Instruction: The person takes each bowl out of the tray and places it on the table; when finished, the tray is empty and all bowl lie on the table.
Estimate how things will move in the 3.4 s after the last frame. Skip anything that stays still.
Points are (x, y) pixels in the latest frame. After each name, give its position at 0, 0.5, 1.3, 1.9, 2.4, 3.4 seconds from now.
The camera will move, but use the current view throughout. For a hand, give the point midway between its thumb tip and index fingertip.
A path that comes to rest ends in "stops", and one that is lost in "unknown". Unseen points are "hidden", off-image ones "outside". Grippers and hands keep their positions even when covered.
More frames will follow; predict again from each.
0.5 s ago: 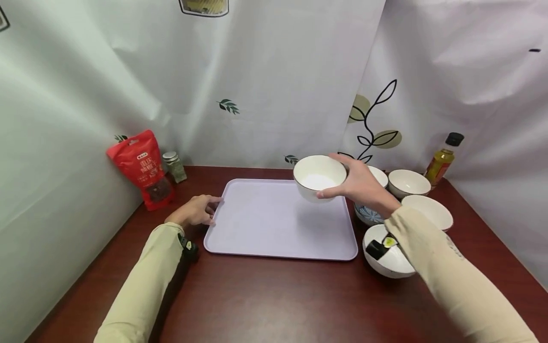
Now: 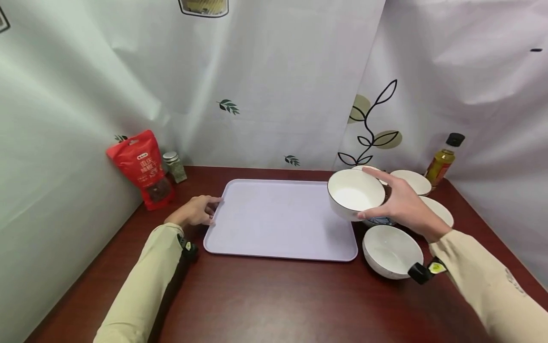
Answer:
white bowl with dark rim: (355, 194) (386, 210) (435, 227) (451, 238) (460, 254) (452, 261)
right hand: (358, 191) (391, 207) (445, 227) (463, 236) (470, 255) (461, 259)

